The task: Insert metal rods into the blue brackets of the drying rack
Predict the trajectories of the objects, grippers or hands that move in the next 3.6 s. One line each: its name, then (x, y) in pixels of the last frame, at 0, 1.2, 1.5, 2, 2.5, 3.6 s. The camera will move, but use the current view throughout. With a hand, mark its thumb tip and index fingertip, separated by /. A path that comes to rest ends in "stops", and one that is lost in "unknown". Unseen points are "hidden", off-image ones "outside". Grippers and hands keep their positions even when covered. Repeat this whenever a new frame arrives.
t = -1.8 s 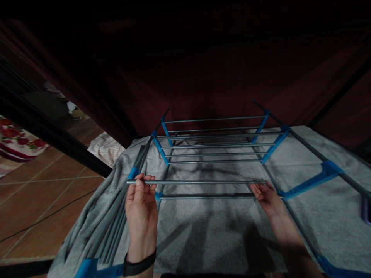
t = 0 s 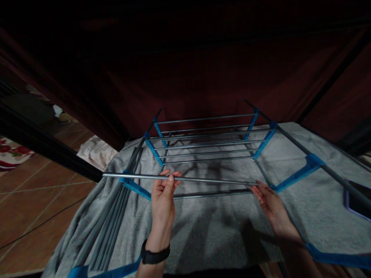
gray metal rod: (181, 178) (168, 175) (166, 173) (165, 169) (159, 161) (158, 151)
left hand: (174, 175)/(169, 173) (198, 182)/(191, 177) (200, 184)/(194, 178) (202, 184)/(195, 178) (207, 188)/(200, 179) (215, 195)/(206, 183)
right hand: (258, 186)/(261, 186) (247, 195)/(247, 202) (244, 199)/(243, 201) (240, 204)/(238, 204) (233, 205)/(230, 203) (225, 206)/(222, 203)

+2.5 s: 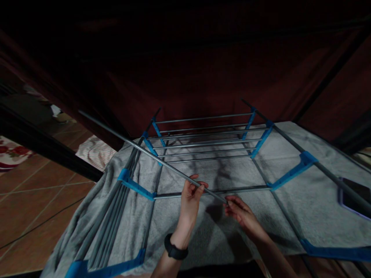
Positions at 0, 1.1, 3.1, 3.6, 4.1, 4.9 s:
gray metal rod: (158, 160) (157, 150) (215, 187) (212, 206) (215, 204) (218, 198)
left hand: (204, 185)/(198, 178) (212, 192)/(203, 181) (172, 236)/(178, 227) unknown
right hand: (230, 202)/(227, 201) (222, 203)/(219, 201) (235, 168)/(230, 163) (263, 166)/(261, 166) (271, 177)/(270, 177) (268, 195)/(269, 190)

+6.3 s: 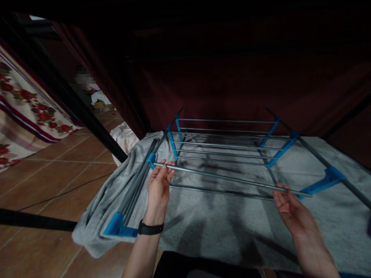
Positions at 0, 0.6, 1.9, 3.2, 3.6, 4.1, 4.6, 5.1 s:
gray metal rod: (230, 178) (231, 179) (217, 187) (227, 187) (228, 187) (223, 186) (221, 186) (220, 184)
left hand: (167, 165)/(165, 163) (168, 165)/(167, 164) (168, 183)/(164, 187) (171, 178)/(167, 178) (172, 177)/(168, 177) (172, 177)/(170, 182) (166, 180)/(159, 175) (167, 178)/(163, 174)
right hand: (285, 191)/(287, 190) (289, 192)/(289, 192) (275, 191)/(276, 193) (258, 191)/(258, 189) (258, 190)/(257, 190) (187, 187)/(181, 182) (181, 183)/(171, 179) (170, 183)/(163, 177)

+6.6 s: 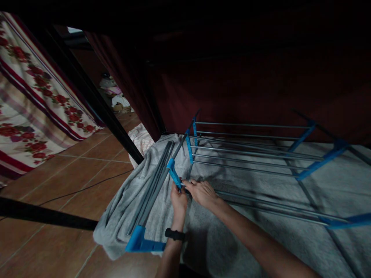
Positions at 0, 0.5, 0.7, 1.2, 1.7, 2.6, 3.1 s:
left hand: (184, 188)/(181, 180) (184, 189)/(183, 181) (184, 189)/(184, 182) (188, 198)/(183, 188) (258, 152)/(265, 145) (257, 144)/(267, 141) (257, 144)/(265, 140)
right hand: (188, 188)/(183, 184) (189, 191)/(185, 187) (187, 191)/(186, 190) (208, 178)/(204, 173) (321, 145)/(310, 137) (337, 139)/(329, 138) (331, 139)/(327, 139)

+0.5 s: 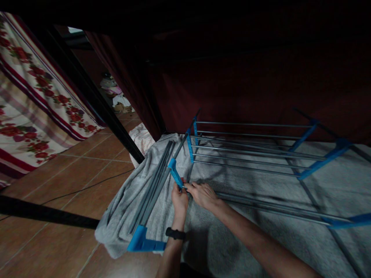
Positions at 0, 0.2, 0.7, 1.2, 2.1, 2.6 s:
left hand: (185, 189)/(183, 181) (185, 189)/(184, 182) (189, 198)/(184, 187) (258, 151)/(266, 145) (257, 143)/(268, 141) (258, 143)/(266, 139)
right hand: (189, 191)/(185, 187) (187, 190)/(186, 190) (208, 178)/(204, 173) (323, 144)/(311, 136) (339, 138)/(330, 137) (332, 138)/(328, 139)

